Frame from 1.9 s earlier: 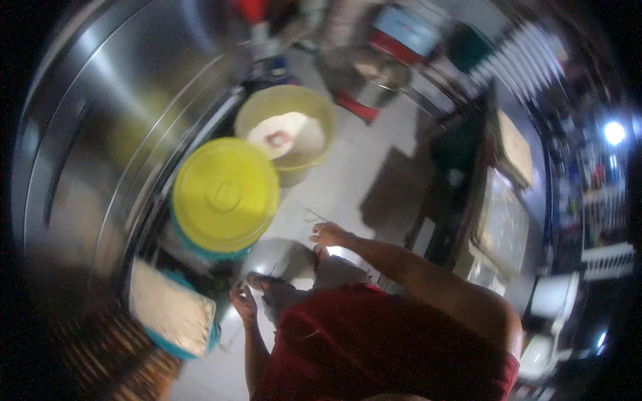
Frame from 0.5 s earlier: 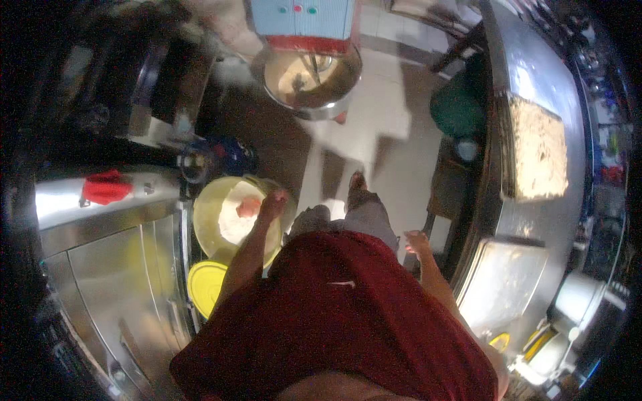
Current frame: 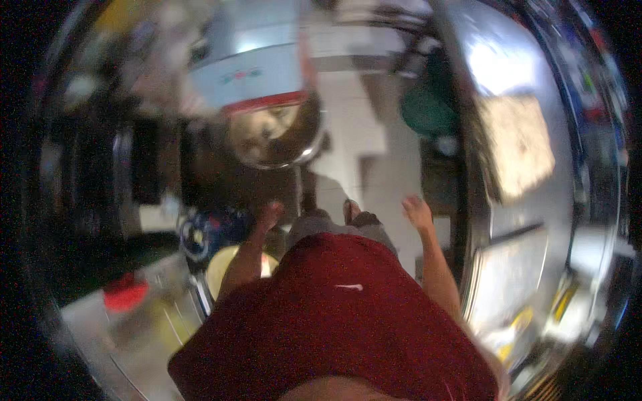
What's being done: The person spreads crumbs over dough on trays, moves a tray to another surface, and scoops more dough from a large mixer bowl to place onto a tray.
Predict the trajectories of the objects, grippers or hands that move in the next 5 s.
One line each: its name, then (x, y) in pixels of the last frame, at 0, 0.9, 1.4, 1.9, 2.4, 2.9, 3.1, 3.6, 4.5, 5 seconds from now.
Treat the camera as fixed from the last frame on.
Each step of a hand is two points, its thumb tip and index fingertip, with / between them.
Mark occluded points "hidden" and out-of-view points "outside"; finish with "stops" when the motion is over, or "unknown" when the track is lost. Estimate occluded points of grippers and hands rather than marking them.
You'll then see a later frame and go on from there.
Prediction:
white plastic jug scoop with yellow label: (514, 336) (514, 336) (514, 336) (565, 303) (386, 124) (284, 149) (285, 152) (284, 149) (284, 144) (277, 142)
large steel mixer bowl: (275, 130) (275, 130) (275, 130) (275, 130) (275, 130) (275, 130) (299, 148) (300, 146) (296, 146) (294, 143)
left hand: (279, 205)/(280, 203) (322, 171)/(331, 166) (364, 178)/(357, 176) (353, 188)/(349, 186) (275, 203)/(274, 201) (245, 162)/(239, 160) (246, 145)/(242, 145) (240, 140)/(239, 141) (249, 161)/(247, 167) (246, 161)/(248, 167)
right hand: (398, 204)/(399, 197) (438, 239)/(438, 241) (554, 300)/(557, 303) (559, 283)/(563, 282) (448, 159)/(451, 148) (303, 163)/(300, 154) (307, 166)/(304, 157) (313, 155)/(311, 147) (296, 147)/(292, 144) (276, 159)/(276, 153)

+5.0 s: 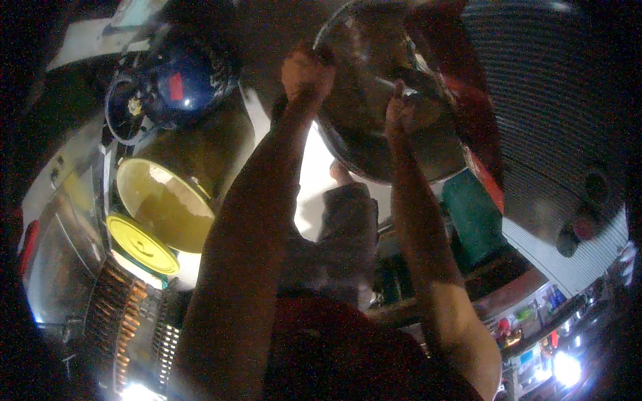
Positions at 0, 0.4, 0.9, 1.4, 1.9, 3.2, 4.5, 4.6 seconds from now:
white plastic jug scoop with yellow label: (393, 92) (408, 128) (409, 123) (404, 119) (402, 120) (420, 113) (352, 79) (359, 85)
large steel mixer bowl: (389, 92) (387, 96) (388, 109) (387, 109) (391, 107) (375, 118) (370, 102) (375, 101)
left hand: (327, 50)/(314, 54) (326, 57)/(312, 59) (331, 65)/(315, 64) (330, 69)/(308, 63) (327, 47)/(319, 48) (303, 74)/(288, 69) (299, 91)/(296, 92) (303, 90)/(298, 92)
right hand: (356, 99)/(367, 85) (387, 134)/(402, 121) (383, 134)/(391, 121) (379, 125)/(392, 115) (373, 117)/(390, 111) (395, 135)/(416, 126) (356, 126)/(376, 123) (356, 126)/(375, 124)

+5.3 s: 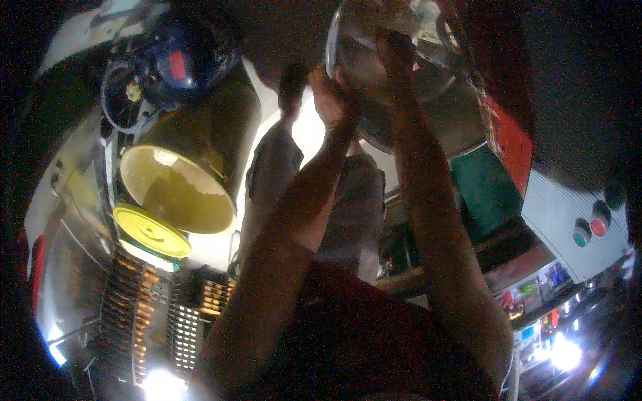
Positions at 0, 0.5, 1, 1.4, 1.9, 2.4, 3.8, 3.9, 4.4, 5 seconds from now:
white plastic jug scoop with yellow label: (381, 45) (398, 33) (433, 129) (452, 352) (384, 375) (383, 374) (414, 84) (408, 77) (419, 85) (411, 73)
large steel mixer bowl: (409, 70) (410, 70) (461, 105) (461, 105) (461, 105) (461, 105) (412, 77) (411, 76) (418, 70) (415, 76)
left hand: (342, 68)/(331, 67) (339, 65)/(326, 66) (363, 59)/(347, 47) (346, 157)/(333, 133) (417, 292)/(416, 279) (369, 276)/(365, 260) (360, 29)/(335, 27) (348, 31)/(324, 24) (354, 32)/(332, 14) (357, 37)/(330, 18)
right hand: (356, 54)/(377, 55) (388, 97)/(403, 99) (443, 179)/(441, 174) (434, 360)/(432, 342) (381, 383)/(373, 380) (389, 375)/(384, 377) (439, 90)/(436, 100) (421, 81)/(428, 84) (442, 90)/(441, 93) (442, 102)/(429, 94)

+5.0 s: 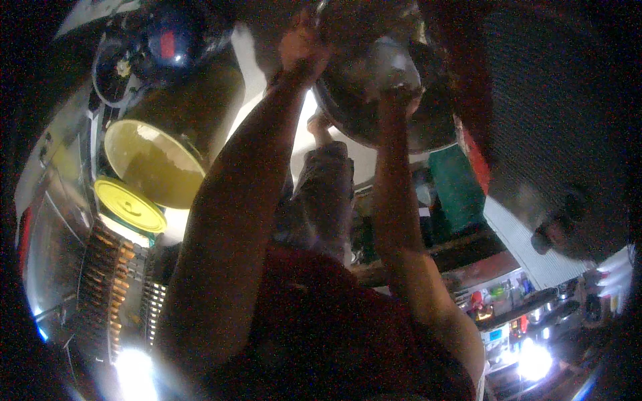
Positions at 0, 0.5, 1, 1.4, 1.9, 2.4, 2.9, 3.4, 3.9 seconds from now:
white plastic jug scoop with yellow label: (389, 66) (384, 67) (391, 71) (400, 79) (402, 86) (394, 84) (404, 82) (407, 69) (400, 90)
large steel mixer bowl: (386, 68) (386, 73) (382, 72) (389, 77) (388, 81) (386, 83) (396, 79) (398, 73) (387, 82)
left hand: (334, 31)/(313, 14) (329, 31)/(307, 17) (321, 31)/(299, 10) (326, 32)/(308, 9) (324, 29)/(314, 11) (321, 30)/(310, 19) (330, 27)/(318, 20) (335, 19)/(323, 21) outside
right hand: (415, 94)/(406, 87) (403, 95)/(397, 90) (403, 86)/(405, 90) (411, 89)/(414, 90) (426, 93)/(421, 83) (383, 101)/(399, 95) (378, 95)/(397, 84) (372, 92)/(387, 77) (380, 114)/(392, 111)

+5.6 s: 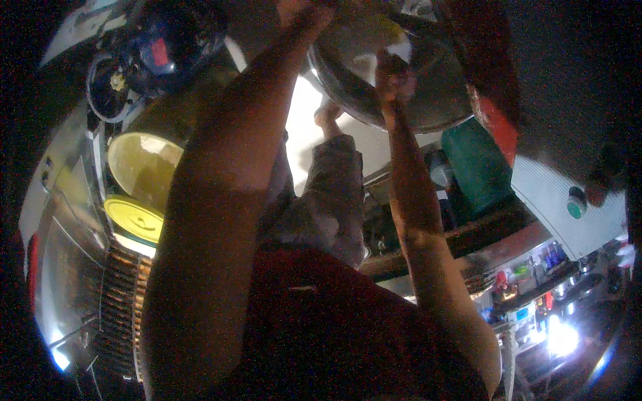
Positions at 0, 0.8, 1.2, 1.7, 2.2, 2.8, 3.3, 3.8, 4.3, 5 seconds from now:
white plastic jug scoop with yellow label: (373, 40) (372, 43) (375, 38) (379, 45) (389, 45) (402, 67) (400, 59) (389, 58) (382, 52) (372, 31)
large steel mixer bowl: (393, 55) (389, 59) (392, 59) (389, 62) (395, 65) (392, 64) (391, 64) (385, 66) (397, 62) (398, 55)
right hand: (380, 63)/(383, 59) (355, 64)/(369, 57) (353, 72)/(366, 58) (366, 83)/(376, 63) (379, 80)/(384, 69) (384, 96)/(393, 83) (392, 97)/(397, 80) (386, 93)/(388, 74) (376, 61)/(381, 57) (367, 54)/(375, 47)

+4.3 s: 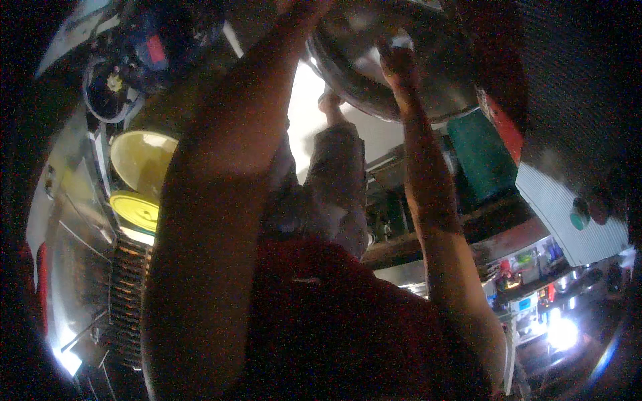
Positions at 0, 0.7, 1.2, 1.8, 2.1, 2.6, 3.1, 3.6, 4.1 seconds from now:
white plastic jug scoop with yellow label: (379, 38) (367, 18) (381, 48) (403, 64) (394, 42) (389, 53) (397, 57) (390, 47) (389, 52)
large steel mixer bowl: (393, 50) (395, 42) (386, 37) (398, 53) (400, 57) (398, 60) (403, 60) (400, 60) (398, 63)
left hand: outside outside outside (309, 11)/(293, 3) (314, 18)/(296, 8) (313, 25)/(291, 12) (323, 22)/(286, 5) (317, 21)/(287, 7) (314, 12)/(289, 5)
right hand: (374, 48)/(378, 43) (363, 41)/(371, 34) (360, 83)/(376, 85) (394, 75)/(409, 74) (410, 27)/(419, 27) (403, 52)/(398, 51) (362, 72)/(377, 54) (355, 63)/(367, 50) (364, 85)/(375, 76)

